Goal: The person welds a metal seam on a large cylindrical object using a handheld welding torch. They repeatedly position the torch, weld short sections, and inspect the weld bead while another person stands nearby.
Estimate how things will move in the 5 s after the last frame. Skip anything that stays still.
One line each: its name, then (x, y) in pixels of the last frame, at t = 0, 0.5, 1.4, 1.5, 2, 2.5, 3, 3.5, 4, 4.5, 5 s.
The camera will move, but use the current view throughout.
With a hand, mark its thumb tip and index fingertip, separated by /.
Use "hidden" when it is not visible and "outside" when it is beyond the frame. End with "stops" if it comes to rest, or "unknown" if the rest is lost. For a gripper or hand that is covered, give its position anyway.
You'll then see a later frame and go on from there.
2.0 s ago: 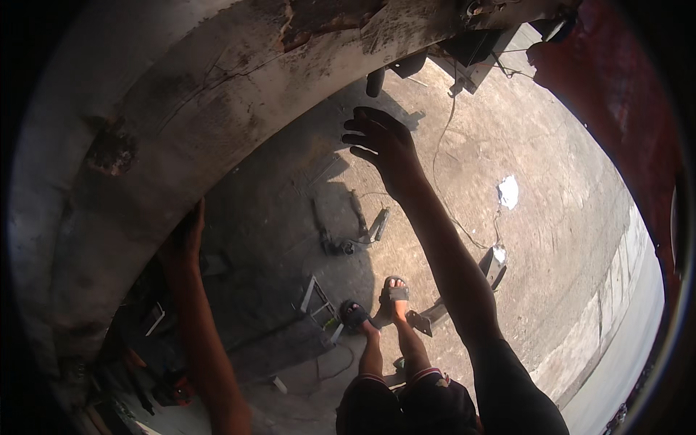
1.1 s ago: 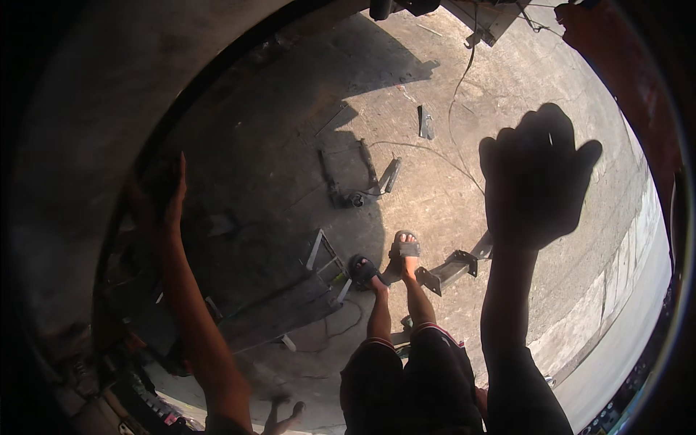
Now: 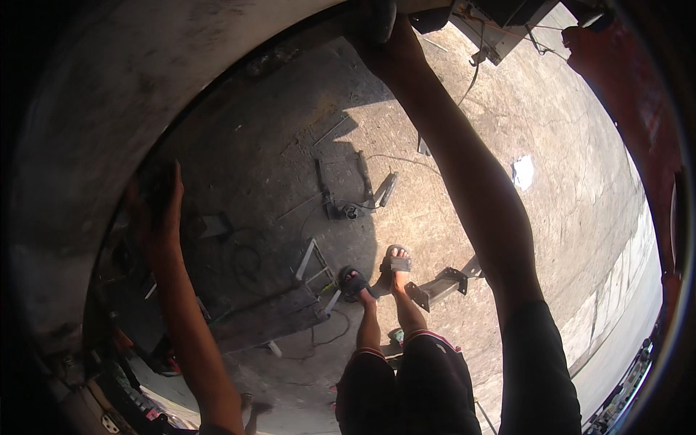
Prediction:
long dark metal bar with pipe stubs: (150, 156) (157, 168) (185, 113) (186, 107) (197, 122) (191, 130) (184, 146) (166, 159) (169, 162) (202, 128) (165, 129)
left hand: (134, 175)/(143, 155) (136, 173)/(147, 155) (155, 141)/(157, 141) (157, 133)/(158, 134) (155, 140)/(159, 131) (148, 150)/(157, 132) (134, 158)/(148, 136) (136, 163)/(143, 147) (143, 171)/(150, 156) (167, 128)/(182, 105) (156, 126)/(173, 107)
right hand: outside outside (404, 17)/(391, 1) (404, 18)/(391, 2) (403, 14)/(389, 2) (402, 7)/(378, 3) (387, 9)/(367, 4) outside (353, 18)/outside (338, 23)/(342, 1) (380, 67)/(368, 59)

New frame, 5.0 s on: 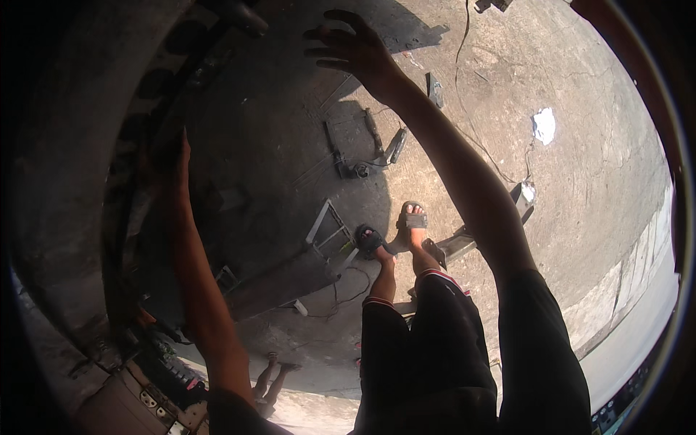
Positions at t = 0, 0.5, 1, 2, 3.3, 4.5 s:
black welding electrode holder: (397, 146) (397, 146) (400, 148) (414, 80) (371, 55) (351, 4)
long dark metal bar with pipe stubs: (152, 136) (145, 122) (136, 147) hidden (174, 125) (167, 124)
left hand: (144, 136)/(154, 116) (116, 160)/(126, 131) (117, 177)/(118, 155) (158, 159)/(165, 130) (146, 140)/(156, 114) (144, 145)/(154, 120)
right hand: (337, 31)/(327, 24) (395, 173)/(396, 182) (388, 160)/(388, 159) (417, 130)/(433, 92) (373, 113)/(394, 78) outside

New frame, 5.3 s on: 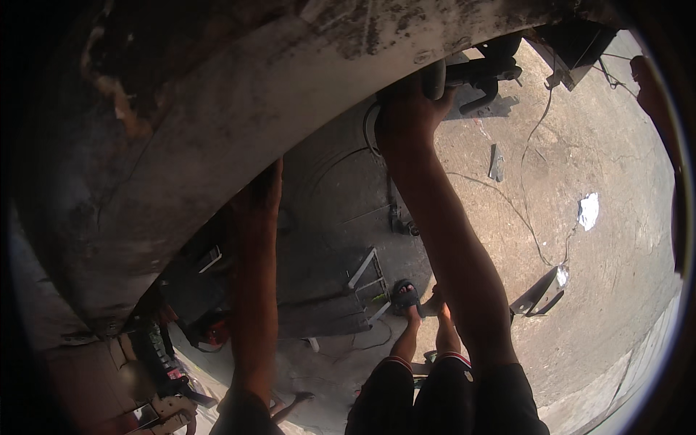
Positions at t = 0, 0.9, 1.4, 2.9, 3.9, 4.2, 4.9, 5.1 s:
black welding electrode holder: (465, 73) (481, 54) (480, 48) (465, 66) (448, 74) (444, 73) (439, 68) (438, 66)
long dark metal bar with pipe stubs: (272, 166) (239, 156) (241, 158) (208, 172) (247, 161) (283, 133) (262, 134) (263, 131)
left hand: (228, 142)/(242, 117) (194, 174)/(209, 152) (196, 167)/(213, 147) (191, 175)/(200, 155) (236, 179)/(215, 165) (217, 162)/(236, 139) (218, 154)/(243, 134) (219, 153)/(245, 131)
right hand: (406, 56)/(429, 52) (395, 42)/(407, 20) (408, 35)/(398, 22) (405, 45)/(420, 38) (394, 61)/(406, 50) (378, 69)/(389, 49) (386, 53)/(402, 48) (384, 52)/(399, 46)

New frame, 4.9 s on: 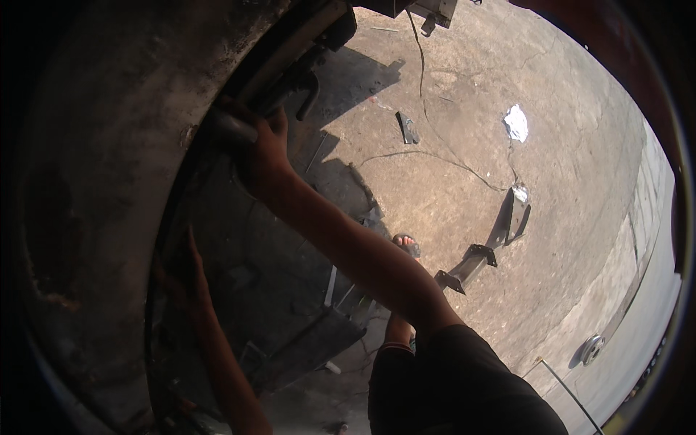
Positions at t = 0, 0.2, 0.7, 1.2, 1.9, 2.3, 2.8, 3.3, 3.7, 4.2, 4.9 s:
black welding electrode holder: (283, 87) (282, 86) (282, 85) (284, 88) (345, 126) (312, 87) (324, 84) (325, 82) (321, 81) stops
long dark metal bar with pipe stubs: (172, 223) (171, 220) (174, 225) (176, 228) (186, 220) (183, 216) hidden hidden hidden hidden (173, 211)
right hand: (228, 104)/(245, 87) (226, 105)/(242, 87) (231, 105)/(241, 87) (232, 102)/(242, 86) (329, 153)/(346, 123) (308, 127)/(323, 82) (318, 117)/(334, 75) (321, 115)/(329, 77) (319, 117)/(330, 79) stops

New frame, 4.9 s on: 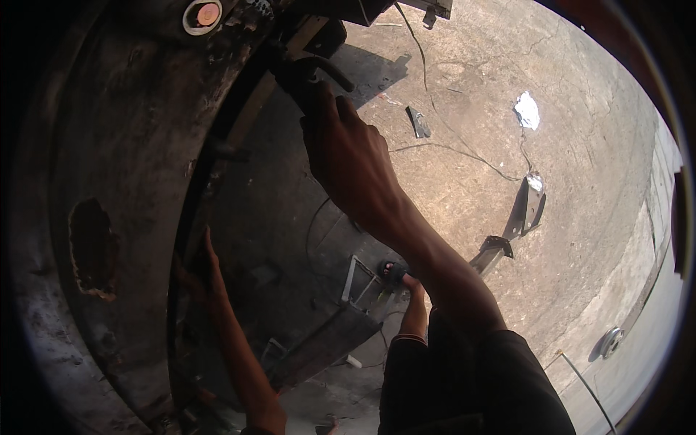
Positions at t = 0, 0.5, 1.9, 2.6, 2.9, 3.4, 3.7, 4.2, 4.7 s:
black welding electrode holder: (309, 90) (315, 85) (372, 87) (378, 85) (383, 81) (378, 83) (382, 85) (393, 138) (409, 191)
long dark metal bar with pipe stubs: (193, 217) (191, 216) (202, 223) (202, 223) (197, 228) (194, 230) (190, 228) (186, 240) (215, 258)
right hand: (312, 126)/(322, 95) (317, 123)/(322, 90) (375, 103)/(381, 104) (383, 103)/(387, 102) (386, 103)/(388, 106) (385, 97)/(387, 101) (384, 99)/(386, 106) (391, 153)/(393, 149) (410, 206)/(409, 206)

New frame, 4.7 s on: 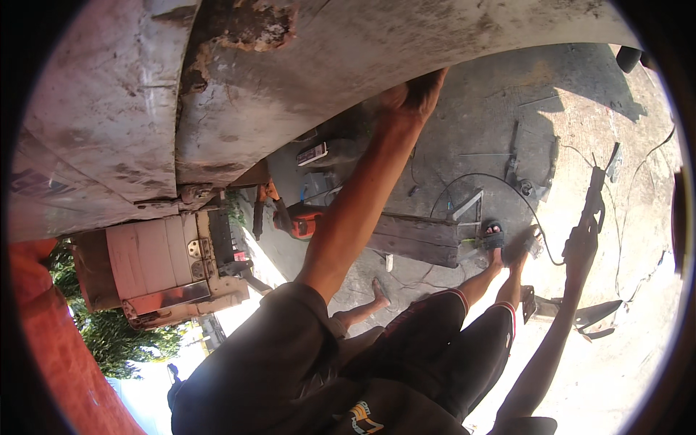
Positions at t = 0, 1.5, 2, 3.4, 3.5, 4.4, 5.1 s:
black welding electrode holder: (592, 207) (330, 169) (325, 169) (314, 175) (311, 177) (310, 188) (309, 185)
right hand: (584, 218)/(579, 216) (353, 185)/(333, 183) (339, 183)/(325, 177) (315, 203)/(323, 192) (317, 202)/(323, 192) (324, 217)/(324, 199) (319, 227)/(319, 202)

